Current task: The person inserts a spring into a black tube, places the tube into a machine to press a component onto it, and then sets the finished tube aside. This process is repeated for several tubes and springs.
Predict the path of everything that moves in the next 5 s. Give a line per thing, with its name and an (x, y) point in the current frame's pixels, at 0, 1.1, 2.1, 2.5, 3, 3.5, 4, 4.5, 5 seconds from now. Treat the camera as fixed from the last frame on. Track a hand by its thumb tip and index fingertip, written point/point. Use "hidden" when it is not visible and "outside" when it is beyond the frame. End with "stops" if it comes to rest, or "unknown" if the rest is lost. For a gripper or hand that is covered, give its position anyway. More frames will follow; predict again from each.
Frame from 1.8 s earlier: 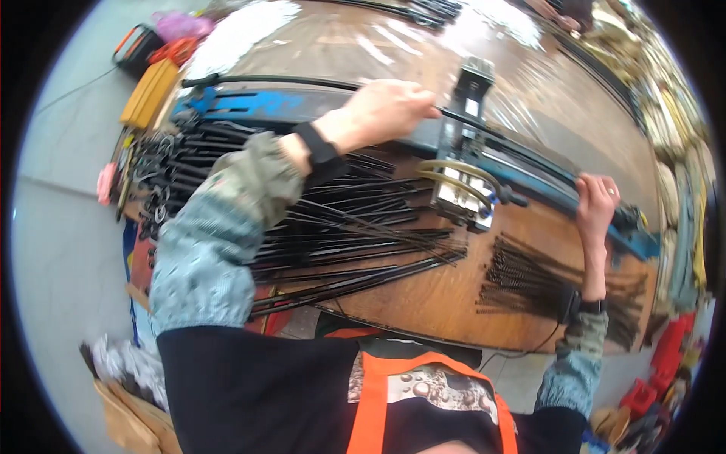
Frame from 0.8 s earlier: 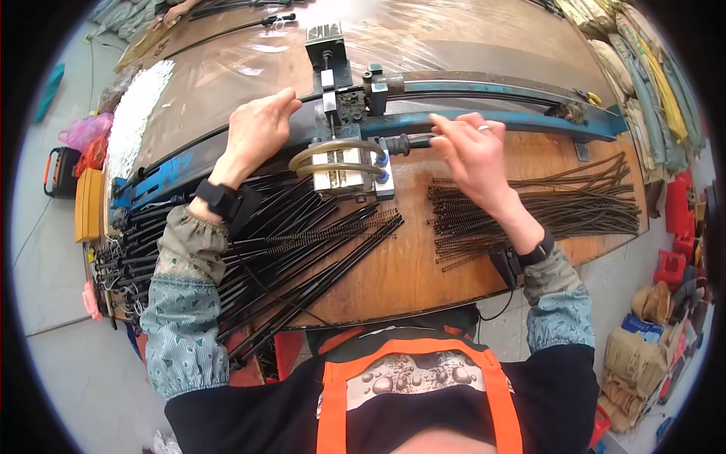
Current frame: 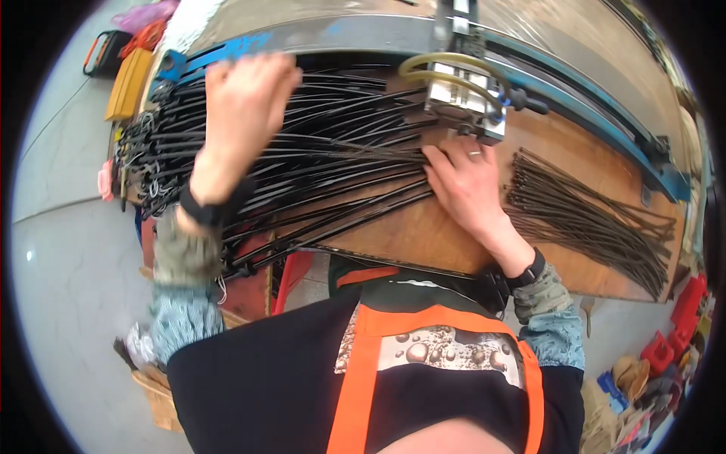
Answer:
black tube with spring: (267, 153) (218, 7) (300, 15) (310, 20) (307, 20) outside outside stops
black tube with spring: hidden hidden hidden hidden hidden hidden (225, 152) (162, 90) (196, 12)
left hand: (296, 77)/(287, 68) (219, 7)/outside (409, 18)/(400, 12) (415, 18)/(406, 15) (406, 17)/(396, 19) outside (255, 158)/(252, 149) (209, 86)/(216, 56) (207, 20)/outside
right hand: (426, 167)/(428, 153) (436, 5)/(437, 0) (588, 83)/(591, 82) (588, 87)/(590, 82) (535, 113)/(539, 95) (461, 173)/(467, 157) (405, 169)/(398, 154) (502, 148)/(499, 130) (431, 3)/outside

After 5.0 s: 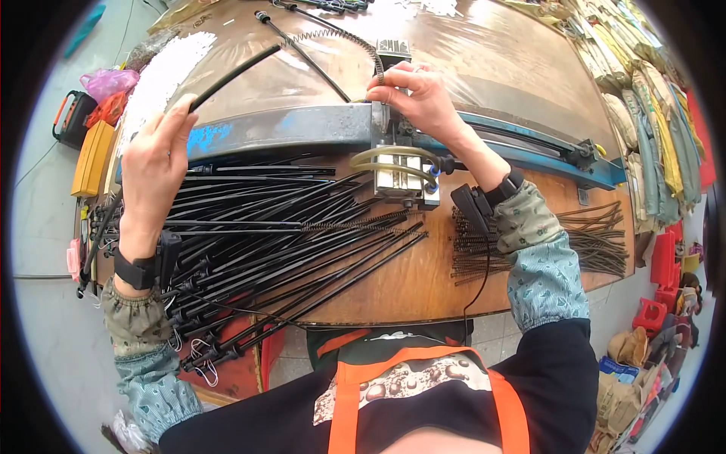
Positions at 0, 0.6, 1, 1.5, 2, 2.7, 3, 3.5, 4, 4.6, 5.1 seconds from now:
black tube with spring: (185, 110) (234, 118) (262, 107) (264, 112) (261, 114) (280, 42) stops
black tube with spring: hidden hidden hidden hidden hidden (236, 218) (205, 228) (185, 68) (189, 106) (262, 109) (272, 109)
left hand: (190, 116)/(193, 94) (292, 111)/(299, 99) (356, 106)/(349, 99) (349, 106)/(341, 107) (349, 106)/(338, 108) (251, 185)/(249, 168) (228, 232)/(229, 218) (199, 70)/(208, 46) (200, 113)/(200, 92) (345, 110)/(343, 103) (352, 105)/(344, 106)
right hand: (371, 91)/(371, 84) (488, 114)/(489, 114) (510, 122)/(515, 122) (508, 129)/(509, 117) (459, 175)/(459, 164) (381, 236)/(371, 220) (389, 234)/(383, 218) (402, 82)/(398, 78) (345, 107)/(352, 103) (508, 124)/(511, 125) (504, 125)/(507, 123)

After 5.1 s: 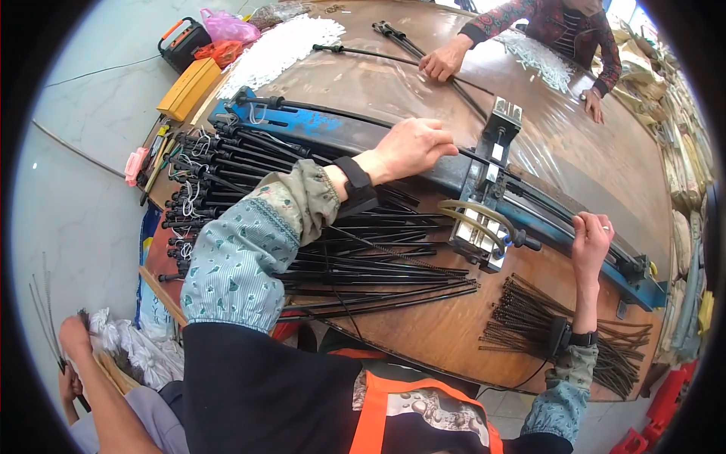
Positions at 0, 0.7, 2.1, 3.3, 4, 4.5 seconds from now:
black tube with spring: (380, 123) (349, 123) (376, 63) stops
black tube with spring: hidden hidden (318, 71) (376, 122) (382, 122) (361, 135)
left hand: (454, 149)/(446, 147) (447, 149)/(434, 147) (328, 76)/(339, 59) (442, 146)/(435, 142) (453, 145)/(443, 143) (453, 143)/(445, 139)
right hand: (576, 216)/(579, 215) (520, 246)/(524, 237) (478, 143)/(481, 138) (577, 213)/(581, 215) (540, 249)/(544, 230) (520, 237)/(526, 225)

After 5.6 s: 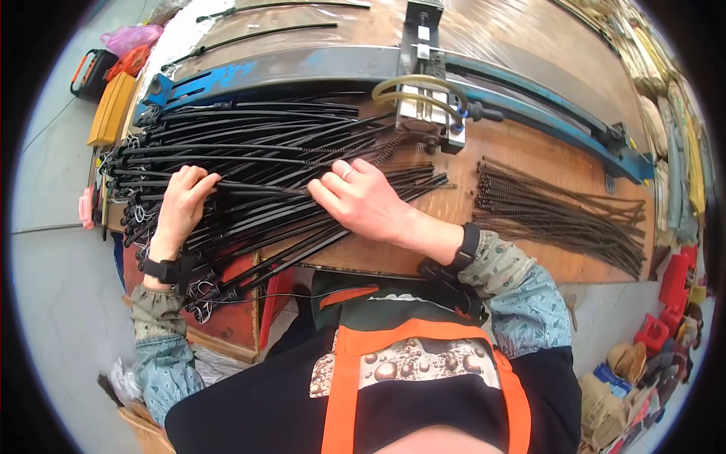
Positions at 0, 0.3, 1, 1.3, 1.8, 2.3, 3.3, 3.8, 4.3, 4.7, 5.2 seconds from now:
black tube with spring: (204, 185) (183, 172) (209, 45) (214, 56) (269, 58) (294, 51) (289, 49) (290, 5) stops
black tube with spring: hidden hidden hidden hidden hidden hidden hidden (251, 151) (224, 162) (182, 29) (201, 64)
left hand: (213, 191)/(218, 176) (184, 175)/(197, 155) (197, 48)/(213, 12) (213, 56)/(223, 25) (320, 51)/(336, 37) (379, 49)/(368, 49) (383, 43)/(372, 44) (280, 140)/(270, 127) (249, 171)/(250, 158) (216, 29)/outside (221, 53)/(226, 28)
right hand: (330, 192)/(326, 186) (324, 190)/(323, 171) (403, 27)/(403, 26) (381, 41)/(384, 39) (527, 81)/(528, 79) (535, 87)/(538, 90) (480, 118)/(482, 108) (399, 192)/(406, 183) (426, 194)/(429, 176) (454, 54)/(450, 50) (394, 22)/(394, 24)

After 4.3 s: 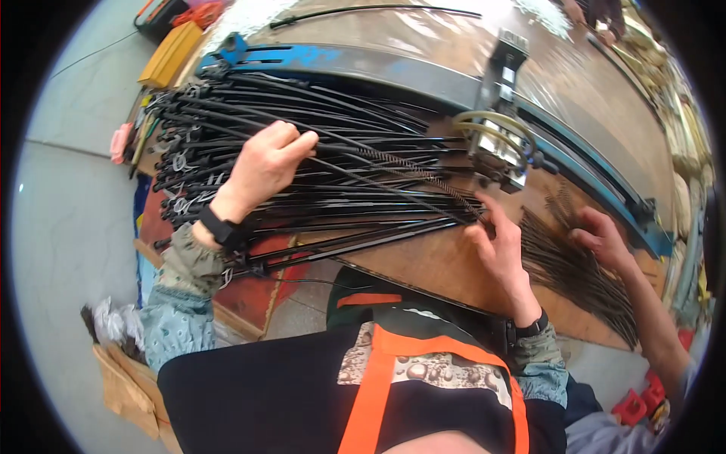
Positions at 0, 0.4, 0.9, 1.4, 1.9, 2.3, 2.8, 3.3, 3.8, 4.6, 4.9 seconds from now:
black tube with spring: (289, 140) (281, 2) (286, 46) (288, 42) (395, 62) (397, 57) (387, 62) (367, 58) (384, 38) outside outside
black tube with spring: hidden hidden hidden hidden hidden hidden hidden hidden hidden (255, 110) outside
left hand: (311, 155)/(318, 143) (338, 8)/outside (323, 32)/(334, 10) (350, 33)/(359, 18) (484, 88)/(482, 79) (476, 85)/(476, 76) (470, 88)/(468, 80) (464, 78)/(456, 77) (464, 69)/(461, 64) (262, 122)/(276, 110) (307, 7)/outside
right hand: (470, 224)/(476, 207) (531, 104)/(527, 98) (484, 57)/(483, 58) (490, 75)/(496, 73) (594, 155)/(596, 157) (587, 148)/(591, 151) (585, 155)/(588, 153) (550, 182)/(556, 168) (523, 201)/(536, 199) (453, 218)/(452, 210) (522, 93)/(520, 89)

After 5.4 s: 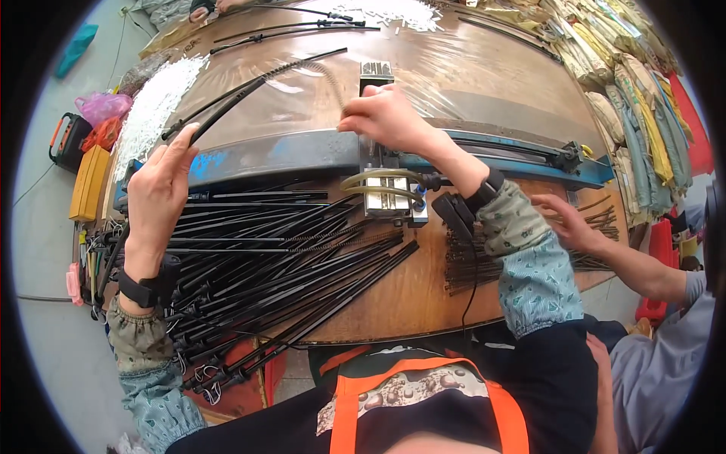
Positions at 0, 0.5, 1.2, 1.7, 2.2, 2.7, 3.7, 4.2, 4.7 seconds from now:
black tube with spring: (184, 144) (238, 141) (269, 132) (267, 137) (295, 112) (223, 113) stops
black tube with spring: hidden hidden hidden hidden hidden (241, 244) (183, 115) (187, 139) (194, 130)
black machine lever: (445, 182) (445, 182) (445, 182) (459, 177) (448, 182) stops
left hand: (192, 151)/(196, 120) (295, 137)/(309, 121) (351, 128)/(339, 129) (339, 129)/(326, 133) (347, 118)/(345, 111) (252, 187)/(246, 183) (183, 125)/(202, 86) (182, 152)/(193, 116) (195, 141)/(203, 108)
right hand: (342, 123)/(348, 118) (479, 130)/(482, 131) (502, 142)/(502, 137) (459, 190)/(461, 175) (454, 213)/(459, 208) (376, 242)/(373, 235) (375, 112)/(374, 111) (336, 129)/(340, 122) (357, 106)/(360, 103)

